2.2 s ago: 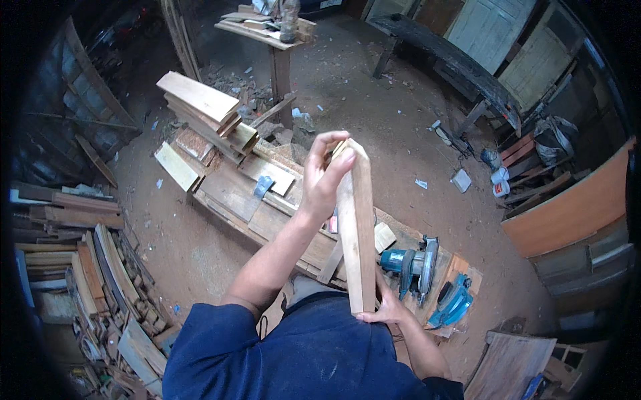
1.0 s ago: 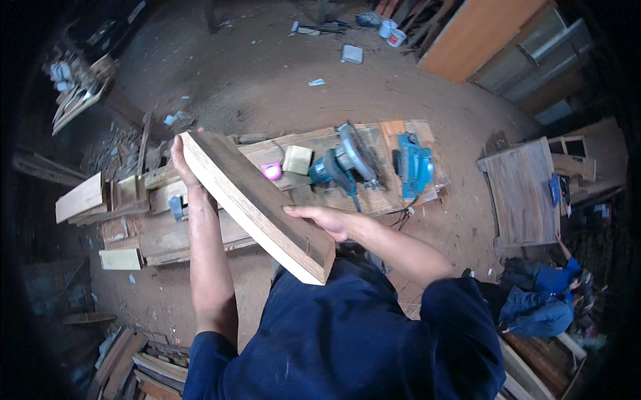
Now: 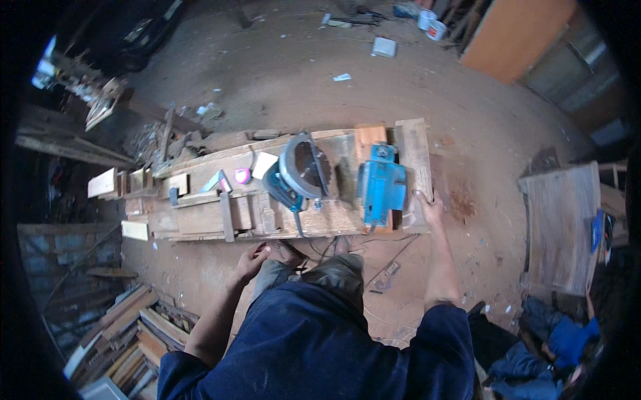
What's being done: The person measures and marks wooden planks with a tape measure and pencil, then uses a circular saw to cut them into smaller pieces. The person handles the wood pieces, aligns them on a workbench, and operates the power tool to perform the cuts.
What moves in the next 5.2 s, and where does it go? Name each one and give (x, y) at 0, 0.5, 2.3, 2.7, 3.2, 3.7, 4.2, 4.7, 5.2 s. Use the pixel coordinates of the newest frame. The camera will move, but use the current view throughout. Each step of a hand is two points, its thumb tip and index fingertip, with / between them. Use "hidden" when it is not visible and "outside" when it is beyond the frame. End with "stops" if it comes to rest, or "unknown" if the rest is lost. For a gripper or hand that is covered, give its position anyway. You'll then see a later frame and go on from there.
short brown wooden plank: (416, 172) (403, 161) stops
left hand: (268, 250)/(266, 245) (177, 284)/(191, 282) unknown
right hand: (422, 194)/(431, 189) (405, 163)/(418, 155) unknown

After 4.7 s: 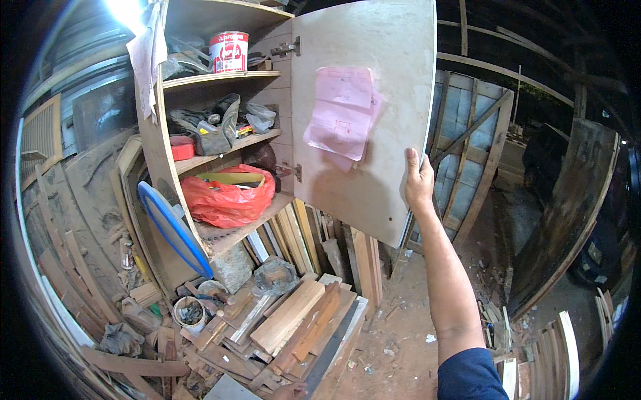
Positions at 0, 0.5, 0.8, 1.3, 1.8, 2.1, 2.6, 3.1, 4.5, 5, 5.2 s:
blue-grey cabinet door: (363, 118) (363, 124) (362, 124) (325, 111) (332, 223) stops
left hand: (303, 389)/(302, 388) (288, 399)/(286, 394) (287, 389)/(285, 390) (293, 381)/(294, 387) (313, 382)/(312, 389) outside outside outside unknown
right hand: (411, 150)/(408, 154) (412, 149)/(411, 153) (411, 150)/(410, 152) (310, 197)/(335, 167) (354, 355)/(367, 332) outside unknown

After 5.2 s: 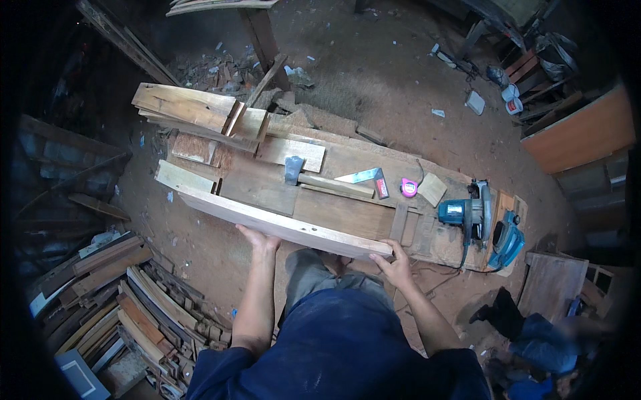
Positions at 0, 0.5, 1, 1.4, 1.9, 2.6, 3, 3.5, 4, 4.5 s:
long pale wooden plank: (285, 228) (296, 210) (299, 205) (311, 209) (330, 213) (341, 214) (346, 215) stops
left hand: (235, 224)/(256, 205) (262, 206)/(275, 208) (263, 220)/(257, 193) (254, 213)/(263, 181) (284, 219)/(287, 184) (298, 222)/(305, 184) (292, 222)/(306, 183) (296, 224)/(303, 182) (288, 221)/(297, 183) (293, 221)/(298, 182)
right hand: (372, 256)/(381, 242) (374, 225)/(380, 216) (389, 227)/(397, 219) (399, 238)/(405, 236) (413, 237)/(420, 235) (412, 242)/(430, 223) (406, 244)/(412, 210) (411, 231)/(424, 219) (413, 229)/(413, 229) (418, 227)/(419, 225)

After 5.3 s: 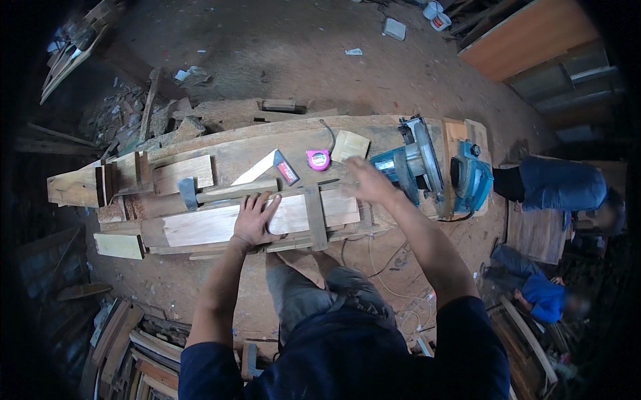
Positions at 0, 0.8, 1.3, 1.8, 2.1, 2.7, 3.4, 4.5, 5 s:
small square wood block: (350, 147) (281, 160) (263, 161) stops
pink tape measure: (319, 159) (319, 159) (307, 157) (295, 157) stops
teal circular saw: (409, 166) (409, 166) (409, 166) (409, 166) (409, 166) (409, 166) (408, 164) (385, 253) (388, 256)
left hand: (282, 237)/(278, 196) (282, 239)/(278, 200) (282, 239)/(279, 200) (282, 238)/(277, 199) (292, 237)/(282, 197) (296, 235)/(287, 195) (297, 236)/(288, 196) (292, 232)/(289, 191) (291, 231)/(290, 191)
right hand: (344, 196)/(346, 160) (286, 177)/(290, 146) (303, 170)/(306, 148) (346, 193)/(348, 188) (351, 192)/(344, 194) (357, 197)/(357, 191) (396, 193)/(409, 176) (389, 277)/(393, 268) (393, 286)/(397, 277)

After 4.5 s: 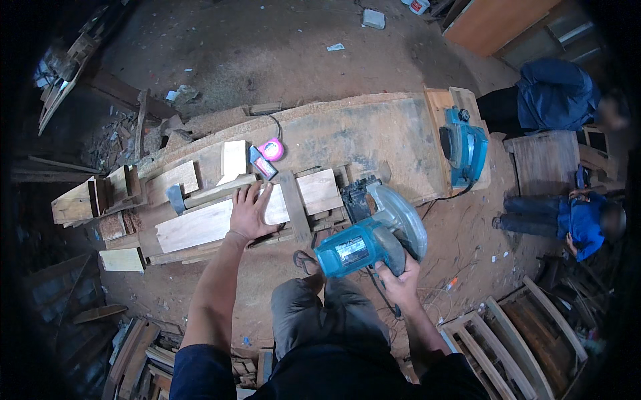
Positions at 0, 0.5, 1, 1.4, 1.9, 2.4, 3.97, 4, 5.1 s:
teal circular saw: (373, 237) (377, 240) (358, 247) (350, 245) (374, 226) (371, 244) (348, 240) (348, 240) (341, 213)
right hand: (379, 263)/(383, 253) (386, 273)/(391, 262) (383, 275)/(379, 256) (376, 272)/(374, 258) (385, 262)/(389, 257) (394, 277)/(393, 257) (372, 268)/(371, 252) (372, 268)/(371, 252) (367, 242)/(366, 228)

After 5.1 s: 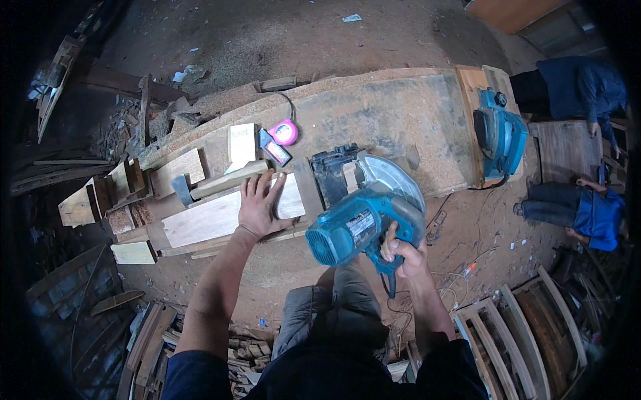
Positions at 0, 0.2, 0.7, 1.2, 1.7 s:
teal circular saw: (365, 209) (362, 204) (361, 194) (357, 181) (347, 134)
right hand: (393, 243)/(392, 227) (392, 237)/(391, 220) (391, 226)/(389, 209) (389, 210)/(384, 190) (381, 159)/(374, 141)

